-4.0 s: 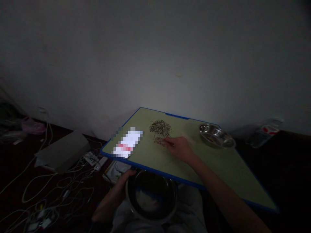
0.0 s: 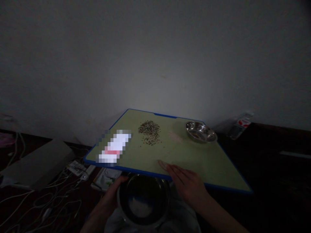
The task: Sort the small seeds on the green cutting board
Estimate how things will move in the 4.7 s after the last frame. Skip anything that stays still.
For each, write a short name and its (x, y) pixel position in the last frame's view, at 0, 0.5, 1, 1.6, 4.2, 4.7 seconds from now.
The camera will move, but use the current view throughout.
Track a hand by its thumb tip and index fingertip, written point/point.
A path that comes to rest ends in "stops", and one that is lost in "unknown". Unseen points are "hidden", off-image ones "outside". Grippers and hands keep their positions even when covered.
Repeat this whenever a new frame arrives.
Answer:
clear plastic protractor: (163, 165) (170, 154) (176, 140) (161, 157) (144, 153) (161, 149)
left hand: (129, 177)/(133, 181) (130, 177)/(133, 182) (129, 175)/(133, 179) (130, 177)/(134, 181) (134, 177)/(135, 180) (133, 187)/(137, 183)
right hand: (178, 177)/(167, 169) (182, 165)/(170, 153) (184, 146)/(179, 141) (171, 169)/(160, 156) (149, 165)/(144, 154) (168, 158)/(160, 147)

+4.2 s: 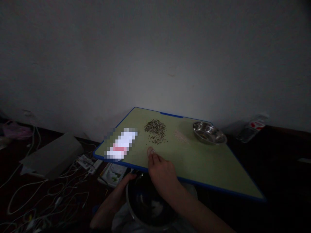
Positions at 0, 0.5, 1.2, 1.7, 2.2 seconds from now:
clear plastic protractor: (150, 151) (167, 148) (183, 137) (173, 141) (171, 141)
left hand: (140, 174)/(141, 177) (139, 183)/(144, 180) (137, 175)/(142, 177) stops
right hand: (155, 163)/(150, 152) (174, 158)/(166, 146) (186, 140)/(184, 137) (178, 142)/(175, 139) (178, 142)/(175, 138)

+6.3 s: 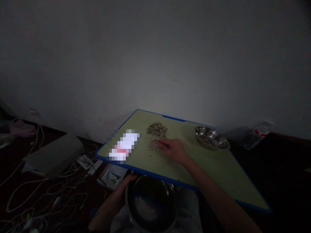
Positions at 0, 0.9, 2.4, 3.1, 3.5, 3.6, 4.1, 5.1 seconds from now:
round steel bowl with green beans: hidden (152, 204) (152, 204) (152, 204) (152, 204) (152, 204) (152, 204) (147, 199)
clear plastic protractor: (156, 144) (156, 145) (156, 145) (157, 145) (160, 148) (160, 149) (160, 150) (154, 144)
right hand: (160, 145)/(157, 143) (160, 146)/(156, 143) (160, 146)/(155, 144) (161, 146)/(157, 143) (165, 149)/(161, 146) (165, 149)/(161, 146) (165, 150)/(161, 146) (158, 144)/(154, 143)

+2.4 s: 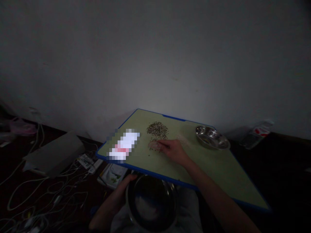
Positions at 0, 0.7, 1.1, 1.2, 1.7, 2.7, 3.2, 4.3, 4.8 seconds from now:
round steel bowl with green beans: (152, 203) (152, 203) (152, 203) (152, 203) (152, 203) (147, 198) hidden (151, 201) (165, 205)
clear plastic protractor: (156, 144) (157, 144) (160, 148) (160, 148) (160, 149) (154, 144) (151, 156) (161, 157) (188, 175)
right hand: (160, 146)/(155, 143) (161, 145)/(157, 142) (165, 148)/(161, 145) (165, 148)/(161, 145) (166, 149)/(161, 145) (158, 144)/(155, 142) (156, 155)/(150, 155) (168, 157)/(164, 154) (194, 175)/(189, 168)

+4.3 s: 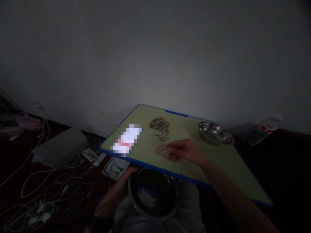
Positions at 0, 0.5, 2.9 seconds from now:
round steel bowl with green beans: (154, 194) (167, 198) (169, 209)
clear plastic protractor: (164, 151) (190, 170) (171, 132)
left hand: (139, 169)/(144, 173) (149, 180)/(152, 181) (154, 174)/(156, 181)
right hand: (170, 152)/(166, 149) (197, 170)/(191, 163) (176, 132)/(175, 132)

